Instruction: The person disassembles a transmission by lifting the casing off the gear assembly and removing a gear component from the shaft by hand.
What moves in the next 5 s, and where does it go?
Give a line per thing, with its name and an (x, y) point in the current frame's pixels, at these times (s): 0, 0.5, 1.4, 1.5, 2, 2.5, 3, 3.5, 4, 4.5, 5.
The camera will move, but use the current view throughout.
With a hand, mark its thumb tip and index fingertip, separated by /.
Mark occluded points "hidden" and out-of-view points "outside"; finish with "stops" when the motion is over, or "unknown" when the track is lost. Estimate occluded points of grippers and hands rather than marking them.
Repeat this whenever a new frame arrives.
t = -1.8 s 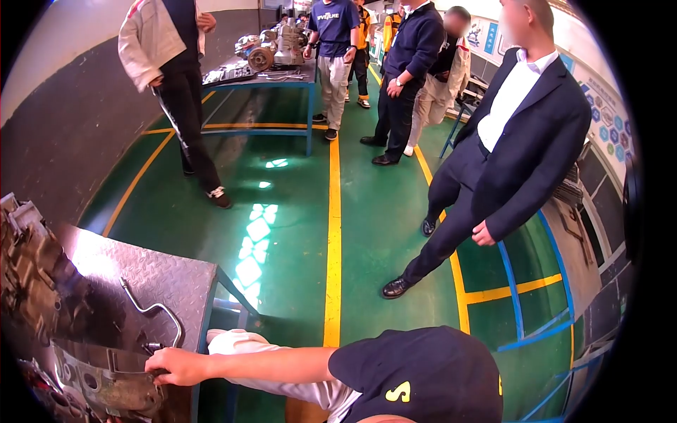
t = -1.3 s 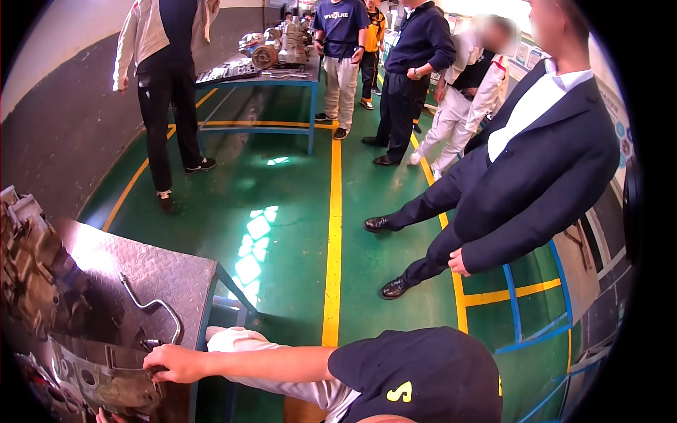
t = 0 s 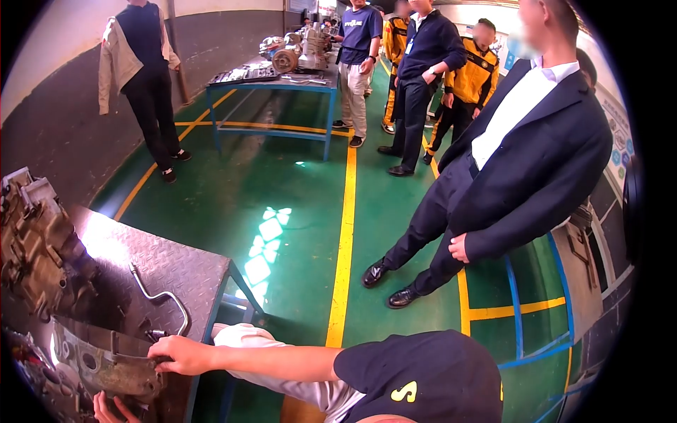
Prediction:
left hand: (113, 396)/(102, 394) (113, 396)/(102, 393) (87, 412)/(87, 408) (90, 414)/(89, 412) outside outside/(123, 422) outside/(126, 422) (124, 419)/outside outside outside outside

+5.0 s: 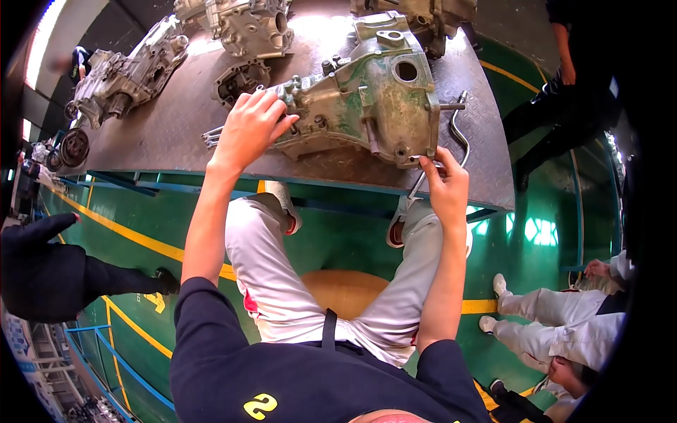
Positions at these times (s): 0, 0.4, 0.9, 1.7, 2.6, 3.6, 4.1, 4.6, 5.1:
green-stained metal transmission casing: (360, 103) (360, 103) (360, 103) (360, 103) (360, 99) (390, 85) (394, 83) (398, 83) (402, 84)
left hand: (293, 118)/(279, 112) (299, 129)/(290, 116) (316, 59)/(317, 51) (339, 56)/(340, 51) (257, 96)/(266, 91) (266, 108)/(275, 102) (291, 91)/(292, 82) (292, 100)/(297, 89) (288, 89)/(297, 83)
right hand: (422, 159)/(426, 148) (423, 159)/(428, 148) (423, 159)/(426, 149) (423, 159)/(425, 150) (436, 153)/(437, 146) (445, 61)/(436, 54) (448, 64)/(439, 58) stops

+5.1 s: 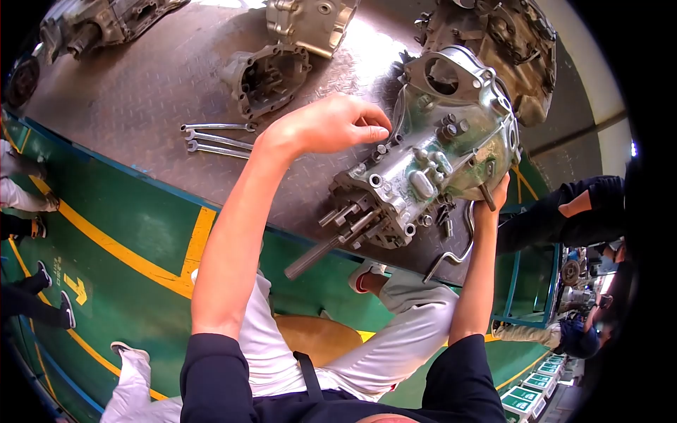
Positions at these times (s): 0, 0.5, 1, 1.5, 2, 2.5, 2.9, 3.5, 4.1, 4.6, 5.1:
green-stained metal transmission casing: (442, 150) (442, 158) (445, 163) (453, 156) (468, 158) (480, 161) (477, 163) (456, 165) (426, 144) (427, 144) (440, 150)
left hand: (383, 136)/(385, 126) (365, 112)/(368, 105) (402, 74)/(411, 67) (407, 81)/(405, 73) (403, 72)/(413, 64) (414, 68)/(418, 63) (416, 64)/(418, 60) (415, 27)/(413, 21) (447, 116)/(456, 113) (458, 119)/(461, 110) (420, 155)/(409, 115)
right hand: (504, 170)/(495, 157) (506, 171)/(497, 161) (505, 170)/(498, 158) (504, 171)/(495, 158) (507, 171)/(499, 157) (507, 175)/(499, 161) (511, 177)/(498, 161) (497, 170)/(499, 162) (502, 168)/(488, 163) (505, 175)/(487, 174) (508, 186)/(488, 185)

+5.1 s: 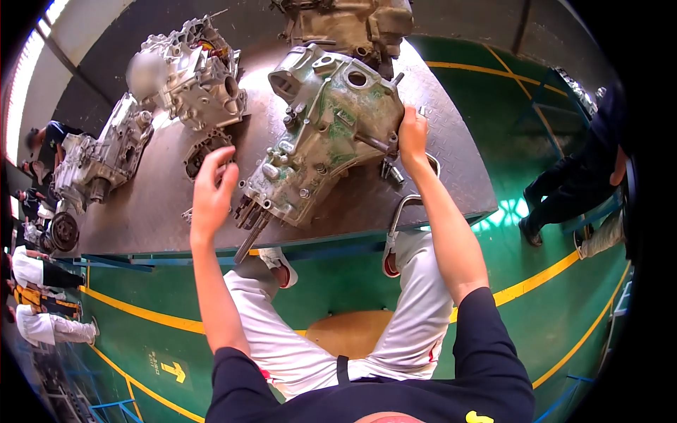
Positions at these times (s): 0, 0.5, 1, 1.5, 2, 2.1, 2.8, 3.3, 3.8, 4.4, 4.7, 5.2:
green-stained metal transmission casing: (326, 129) (321, 134) (318, 140) (316, 144) (309, 143) (307, 145) (313, 156) (290, 147) (300, 144) (304, 147) (307, 150) (311, 146)
left hand: (237, 167)/(232, 149) (281, 213)/(249, 171) (224, 167)/(227, 162) (201, 172)/(203, 167) (182, 177)/(184, 167) (180, 177)/(182, 166) (184, 189)/(188, 179) (182, 178)/(183, 167) (193, 175)/(194, 164) (198, 177)/(199, 166) (198, 181)/(200, 171) (202, 177)/(205, 169)
right hand: (409, 104)/(397, 118) (396, 94)/(392, 111) (385, 99)/(386, 123) (380, 94)/(381, 116) (388, 87)/(386, 103) (389, 85)/(385, 96) (418, 108)/(411, 106) (381, 89)/(379, 88) (384, 98)/(382, 99) stops

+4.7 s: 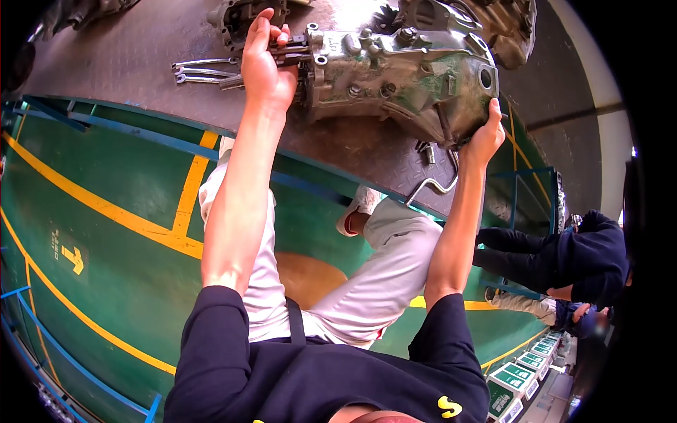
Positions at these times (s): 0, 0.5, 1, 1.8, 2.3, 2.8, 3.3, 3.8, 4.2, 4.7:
green-stained metal transmission casing: (407, 79) (409, 78) (408, 78) (405, 79) (402, 79) (405, 76) (383, 82) stops
left hand: (259, 21)/(269, 13) (265, 21)/(274, 15) (262, 30)/(273, 19) (257, 27)/(268, 17) (270, 27)/(285, 20) (276, 28)/(281, 18) (256, 62)/(250, 71) (261, 73)/(261, 79) (281, 68)/(280, 78) (276, 72)/(277, 81)
right hand: (495, 100)/(482, 95) (495, 101)/(480, 95) (493, 107)/(480, 98) (491, 113)/(477, 106) (495, 113)/(482, 104) (500, 89)/(483, 82) (532, 95)/(537, 101) (275, 65)/(263, 43) (276, 55)/(273, 45) (272, 59)/(269, 48)

